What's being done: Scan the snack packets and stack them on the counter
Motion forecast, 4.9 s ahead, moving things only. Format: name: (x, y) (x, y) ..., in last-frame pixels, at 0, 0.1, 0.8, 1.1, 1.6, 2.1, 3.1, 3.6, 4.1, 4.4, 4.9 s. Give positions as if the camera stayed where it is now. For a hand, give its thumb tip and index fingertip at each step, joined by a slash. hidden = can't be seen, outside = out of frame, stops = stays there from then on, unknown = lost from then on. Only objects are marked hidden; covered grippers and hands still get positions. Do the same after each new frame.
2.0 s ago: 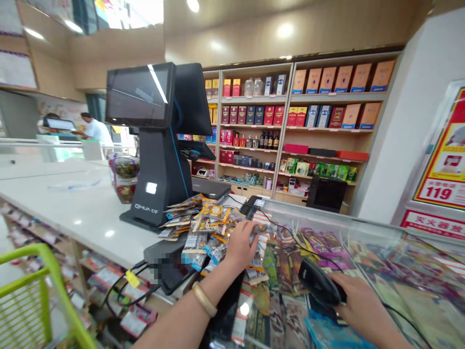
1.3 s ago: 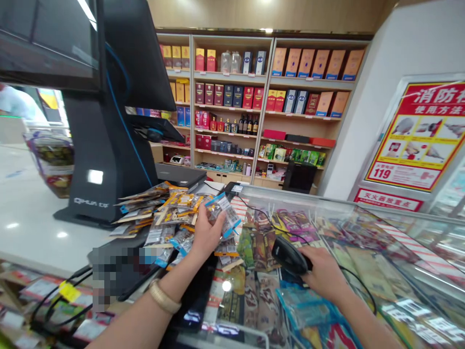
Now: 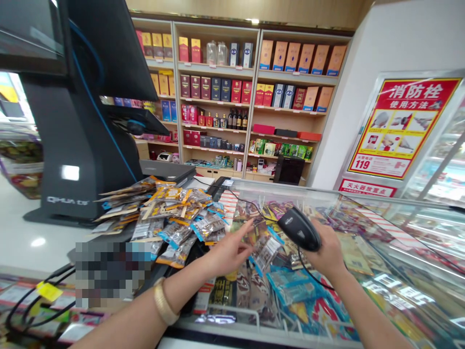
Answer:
black barcode scanner: (299, 229) (300, 229) (292, 234) (280, 240) (291, 232) (293, 232) (290, 232) (283, 242) (280, 245) (289, 236) (291, 235)
blue-edged snack packet: (266, 251) (274, 267) (274, 267) (274, 267) (274, 267) (274, 267) hidden hidden hidden hidden hidden
blue-edged snack packet: (208, 225) (208, 225) (234, 217) (245, 226) (255, 241) (267, 268) stops
orange-edged snack packet: hidden hidden hidden hidden hidden hidden (223, 229) (231, 227) (228, 231) (245, 235) hidden
left hand: (250, 251)/(257, 222) (247, 248)/(257, 220) (228, 227)/(232, 204) (237, 236)/(245, 213) (248, 255)/(253, 231) (238, 239)/(245, 225) (226, 237)/(228, 212) (226, 214)/(217, 213) (225, 213)/(218, 216) (233, 227)/(233, 228) (226, 241)/(222, 220)
right hand: (303, 239)/(301, 233) (302, 238)/(301, 233) (294, 243)/(293, 235) (290, 249)/(284, 240) (294, 243)/(293, 233) (292, 241)/(294, 233) (291, 243)/(291, 234) (289, 251)/(284, 241) (287, 254)/(281, 243) (293, 245)/(291, 236) (296, 243)/(292, 234)

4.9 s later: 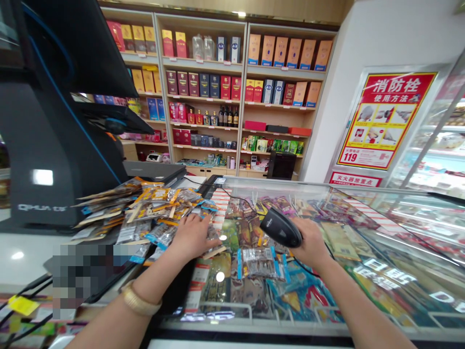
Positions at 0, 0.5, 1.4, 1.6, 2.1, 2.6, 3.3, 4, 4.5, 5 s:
black barcode scanner: (281, 229) (277, 234) (263, 248) (264, 248) (273, 235) (271, 232) (271, 232) (280, 228) stops
beige-edged snack packet: (212, 243) (223, 226) (232, 225) (232, 223) (238, 240) stops
blue-edged snack packet: hidden hidden hidden hidden (209, 208) (210, 202) (236, 212) (256, 239) stops
blue-edged snack packet: hidden hidden hidden hidden hidden hidden hidden hidden (201, 210) (208, 204)
left hand: (218, 239)/(213, 218) (214, 213)/(212, 207) (223, 219)/(218, 220) (224, 219)/(219, 220) (212, 216)/(216, 209) (212, 206)/(213, 212) (221, 205)/(220, 216) (240, 234)/(248, 229) (195, 212)/(199, 212) (205, 198)/(210, 196)
right hand: (286, 236)/(282, 228) (281, 241)/(278, 233) (275, 255)/(266, 247) (276, 254)/(267, 244) (280, 242)/(275, 232) (279, 240)/(276, 232) (277, 242)/(275, 231) (284, 237)/(281, 228) stops

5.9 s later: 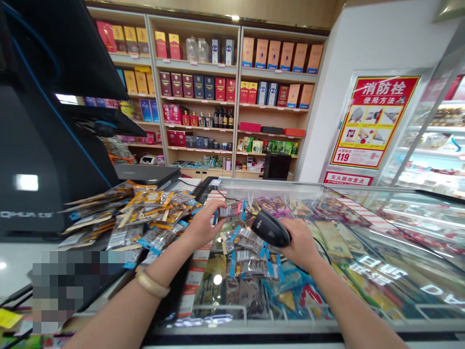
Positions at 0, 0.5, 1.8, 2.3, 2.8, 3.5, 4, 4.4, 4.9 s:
black barcode scanner: (270, 230) (273, 229) (270, 233) (266, 237) (273, 231) (272, 231) (269, 236) (266, 237) (256, 243)
blue-edged snack packet: (230, 211) (247, 238) (243, 239) (243, 239) (243, 239) (243, 239) (243, 239) hidden hidden
orange-edged snack packet: hidden hidden (224, 202) (228, 203) (208, 229) hidden hidden hidden hidden
beige-edged snack packet: hidden hidden hidden hidden hidden (213, 206) (228, 218) (233, 214) (236, 216)
left hand: (221, 219)/(226, 210) (238, 241)/(245, 231) (222, 218)/(224, 207) (227, 222)/(227, 206) (215, 226)/(216, 218) (220, 217)/(209, 201) (220, 206)/(212, 212) (222, 208)/(218, 213) (226, 212)/(226, 220)
right hand: (275, 238)/(274, 230) (277, 237)/(276, 229) (275, 241)/(272, 232) (272, 246)/(267, 234) (277, 238)/(275, 230) (274, 239)/(274, 230) (275, 244)/(271, 234) (272, 246)/(268, 235) (268, 250)/(260, 241)

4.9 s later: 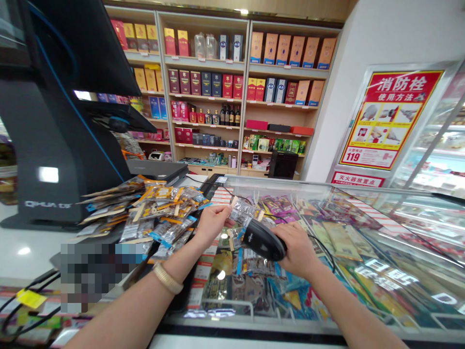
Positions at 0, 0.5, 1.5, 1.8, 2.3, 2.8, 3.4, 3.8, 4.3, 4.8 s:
black barcode scanner: (264, 240) (265, 238) (282, 231) (280, 231) (276, 236) (269, 237) (283, 232) (281, 231) stops
beige-edged snack packet: (243, 213) (243, 211) (253, 236) (253, 236) hidden hidden hidden hidden hidden hidden
orange-edged snack packet: hidden hidden (172, 194) (191, 182) (236, 205) (240, 207) (248, 222) (242, 223) stops
orange-edged snack packet: hidden hidden hidden hidden hidden hidden hidden (177, 194) (180, 184) (234, 204)
left hand: (233, 208)/(233, 216) (235, 207)/(233, 219) (180, 200)/(174, 190) (190, 184)/(194, 181) (224, 194)/(231, 204) (229, 202)/(239, 200) (252, 238)/(260, 224) (188, 195)/(179, 184) (187, 195)/(193, 183) (227, 215)/(233, 193)
right hand: (276, 248)/(268, 239) (276, 247)/(270, 238) (284, 239)/(283, 227) (284, 239)/(282, 227) (281, 242)/(277, 232) (277, 245)/(272, 236) (287, 240)/(285, 228) stops

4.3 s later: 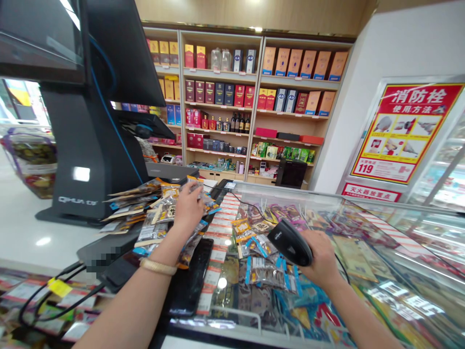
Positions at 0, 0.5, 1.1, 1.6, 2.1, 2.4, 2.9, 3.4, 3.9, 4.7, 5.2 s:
black barcode scanner: (291, 242) (289, 242) (289, 241) (293, 239) (292, 240) (291, 240) (284, 246) (276, 254) (287, 247) stops
orange-edged snack packet: (195, 188) (244, 210) (251, 214) (242, 222) (247, 228) (247, 228) hidden hidden hidden hidden hidden
beige-edged snack packet: hidden (174, 213) (174, 213) (174, 213) (175, 202) (201, 193) (239, 217) (243, 222) (261, 233) stops
orange-edged snack packet: hidden hidden hidden hidden hidden hidden hidden hidden hidden (200, 204) (227, 201)
left hand: (200, 199)/(205, 187) (237, 221)/(244, 200) (244, 225)/(251, 209) (236, 224)/(242, 210) (187, 222)/(195, 205) (220, 207)/(211, 183) (240, 233)/(238, 204) (244, 238)/(243, 212) (238, 241)/(259, 236) (212, 213)/(211, 203) (222, 203)/(217, 192)
right hand: (295, 251)/(293, 240) (294, 252)/(293, 241) (295, 249)/(293, 240) (298, 247)/(295, 238) (293, 248)/(293, 239) (293, 249)/(293, 239) (290, 256)/(285, 244) (287, 261)/(279, 251) (291, 253)/(289, 243) stops

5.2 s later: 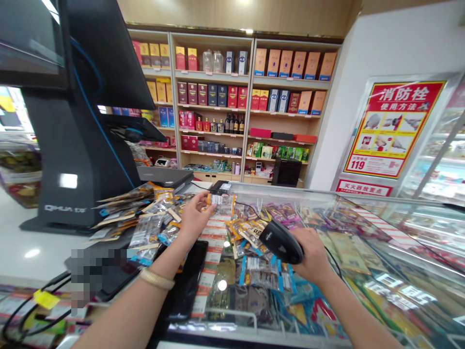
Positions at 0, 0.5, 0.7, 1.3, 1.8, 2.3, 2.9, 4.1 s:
black barcode scanner: (281, 241) (283, 238) (284, 237) (289, 234) (289, 235) (287, 235) (286, 237) (289, 234)
orange-edged snack packet: (222, 203) (236, 209) (237, 210) (252, 232) (252, 232) (252, 232) (252, 232) hidden
beige-edged snack packet: hidden hidden hidden hidden (185, 206) (220, 227) (221, 206) (250, 223)
left hand: (216, 205)/(211, 194) (230, 213)/(220, 207) (231, 214)/(221, 210) (211, 207)/(215, 197) (194, 210)/(186, 201) (225, 237)/(223, 220) (215, 206)/(216, 204) (233, 234)/(249, 229)

